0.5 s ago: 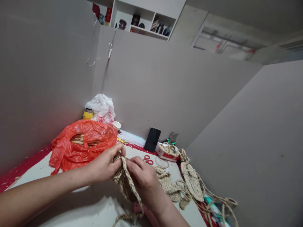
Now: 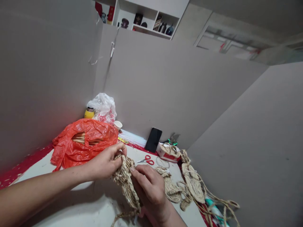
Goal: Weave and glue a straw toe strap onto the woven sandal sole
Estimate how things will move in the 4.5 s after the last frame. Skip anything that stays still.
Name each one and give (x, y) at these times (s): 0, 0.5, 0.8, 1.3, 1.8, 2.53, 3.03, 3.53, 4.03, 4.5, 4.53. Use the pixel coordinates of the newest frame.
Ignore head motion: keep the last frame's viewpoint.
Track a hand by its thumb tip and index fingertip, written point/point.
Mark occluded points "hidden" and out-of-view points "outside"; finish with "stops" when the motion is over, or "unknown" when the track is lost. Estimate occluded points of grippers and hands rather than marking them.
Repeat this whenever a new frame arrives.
woven straw sandal sole: (126, 180) (125, 189) (125, 186) (127, 176) (129, 171) (126, 168) (122, 172) (123, 175) (121, 194) (121, 203) (121, 203)
braided straw rope: (133, 192) (133, 193) (133, 199) (124, 186) (125, 179) (127, 183) (128, 186) (129, 189) (140, 201) (148, 207) (150, 206)
left hand: (124, 161)/(125, 158) (121, 165)/(125, 162) (120, 164)/(124, 162) (120, 161)/(123, 156) (123, 157)/(122, 153) (122, 155)/(124, 154) (122, 156)/(127, 151) (123, 157)/(122, 152) (128, 175)/(135, 168) (134, 189)/(135, 181) (134, 189)/(135, 182)
right hand: (136, 174)/(130, 172) (135, 180)/(127, 173) (142, 184)/(140, 176) (125, 193)/(128, 213) (127, 184)/(125, 197) unknown

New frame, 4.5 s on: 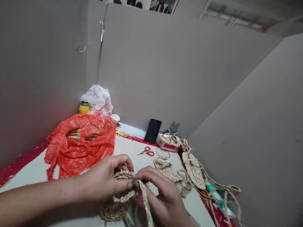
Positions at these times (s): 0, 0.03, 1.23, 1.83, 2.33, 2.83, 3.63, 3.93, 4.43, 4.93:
woven straw sandal sole: (117, 201) (117, 201) (117, 199) (117, 206) (116, 208) (117, 207) (115, 210) (114, 214) (114, 217) (114, 218)
braided straw rope: (146, 203) (149, 202) (152, 200) (160, 199) (156, 207) (160, 203) (152, 211) (149, 214) (140, 216) (133, 214)
left hand: (130, 184)/(132, 176) (131, 184)/(131, 177) (132, 178)/(129, 172) (136, 182)/(132, 176) (136, 187)/(133, 170) (133, 184)/(130, 169) (135, 188)/(135, 172) (133, 189)/(136, 175) (131, 187)/(135, 173) (130, 188)/(133, 176)
right hand: (140, 183)/(135, 185) (140, 182)/(136, 184) (135, 181)/(133, 182) (135, 183)/(137, 181) (133, 190)/(136, 189) (134, 182)/(137, 181) (135, 189)/(135, 182) (135, 193)/(135, 186) (140, 197)/(135, 192) (139, 197)/(133, 195)

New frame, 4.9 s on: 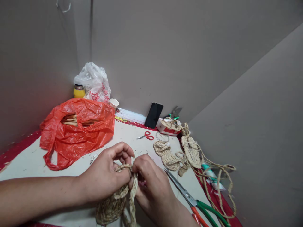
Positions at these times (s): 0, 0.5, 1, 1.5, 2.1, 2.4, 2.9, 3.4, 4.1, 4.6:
braided straw rope: (133, 197) (142, 196) (141, 197) (144, 195) (139, 191) (133, 191) (136, 193) (135, 196) (142, 199) (149, 193)
right hand: (139, 180)/(133, 180) (136, 176)/(136, 175) (136, 174)/(136, 178) (136, 178)/(133, 174) (136, 177)/(133, 176) (134, 177)/(133, 177) (138, 177)/(135, 178) (140, 179)/(136, 179) (139, 177)/(136, 176) (136, 182)/(133, 173)

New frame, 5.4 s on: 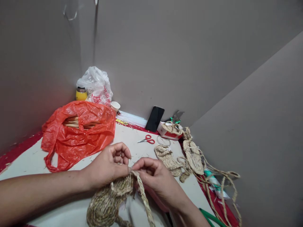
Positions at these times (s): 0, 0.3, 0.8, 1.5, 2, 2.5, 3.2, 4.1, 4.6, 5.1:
woven straw sandal sole: (109, 201) (111, 198) (116, 186) (116, 192) (117, 192) (123, 198) (126, 194) (119, 190) (117, 183) (118, 185)
braided straw rope: (144, 198) (150, 193) (150, 184) (150, 187) (145, 189) (140, 198) (141, 194) (138, 186) (140, 181) (142, 179)
left hand: (132, 171)/(129, 160) (130, 165)/(127, 155) (132, 167)/(128, 159) (131, 169)/(128, 161) (133, 167)/(129, 162) (135, 184)/(135, 178) (138, 185)/(137, 181) (135, 171)/(132, 163) (130, 155)/(126, 149) (128, 158)/(127, 154)
right hand: (131, 171)/(132, 172) (130, 176)/(133, 170) (138, 169)/(136, 157) (139, 167)/(135, 167) (138, 171)/(134, 172) (149, 171)/(145, 172) (141, 175)/(141, 177) (132, 165)/(134, 170) (136, 173)/(136, 149) (133, 171)/(132, 155)

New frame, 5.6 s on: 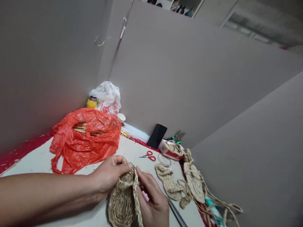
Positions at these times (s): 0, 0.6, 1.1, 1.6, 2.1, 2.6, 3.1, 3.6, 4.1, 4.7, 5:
woven straw sandal sole: (122, 199) (128, 196) (150, 181) (175, 180) (173, 195) (187, 202) (195, 205) (202, 208) (192, 182) (175, 177) (153, 170)
braided straw rope: (137, 201) (156, 196) (173, 192) (177, 189) (183, 174) (179, 179) (187, 183) (193, 184) (187, 168) (175, 154) (161, 151)
left hand: (138, 164)/(129, 170) (138, 161)/(131, 165) (163, 173)/(149, 173) (197, 214)/(179, 198) (188, 183)/(185, 184) (181, 188)/(167, 176) (196, 197)/(174, 177) (193, 197)/(189, 173) (188, 175)/(200, 158) (168, 152)/(192, 165) (150, 149)/(170, 167)
right hand: (138, 184)/(136, 170) (136, 180)/(135, 164) (162, 172)/(161, 157) (189, 173)/(186, 156) (195, 178)/(188, 159) (212, 185)/(198, 163) (218, 186)/(204, 170) (228, 190)/(212, 166) (214, 169)/(207, 152) (198, 165)/(182, 145) (203, 166)/(215, 140)

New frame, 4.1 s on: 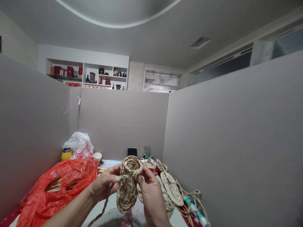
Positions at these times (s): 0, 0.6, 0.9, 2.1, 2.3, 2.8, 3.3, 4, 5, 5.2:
woven straw sandal sole: (128, 185) (115, 186) (108, 190) (112, 203) (113, 205) (113, 206) (114, 205) (109, 201) (109, 195) (109, 198)
braided straw rope: (124, 177) (114, 171) (112, 173) (119, 186) (119, 190) (118, 195) (119, 193) (112, 189) outside outside
left hand: (122, 180)/(130, 167) (109, 171)/(123, 173) (105, 175)/(120, 182) (109, 188)/(123, 204) (108, 190)/(124, 205) (108, 193)/(123, 204) (110, 193)/(125, 204) (105, 187)/(122, 200) (106, 184)/(118, 192) (106, 187)/(119, 195)
right hand: (134, 170)/(136, 162) (124, 171)/(121, 163) (133, 171)/(137, 152) (129, 188)/(126, 182) (130, 195)/(125, 181) (128, 199)/(123, 186) (130, 198)/(123, 179) (141, 169)/(139, 169) (134, 170)/(137, 175) (136, 161)/(138, 169)

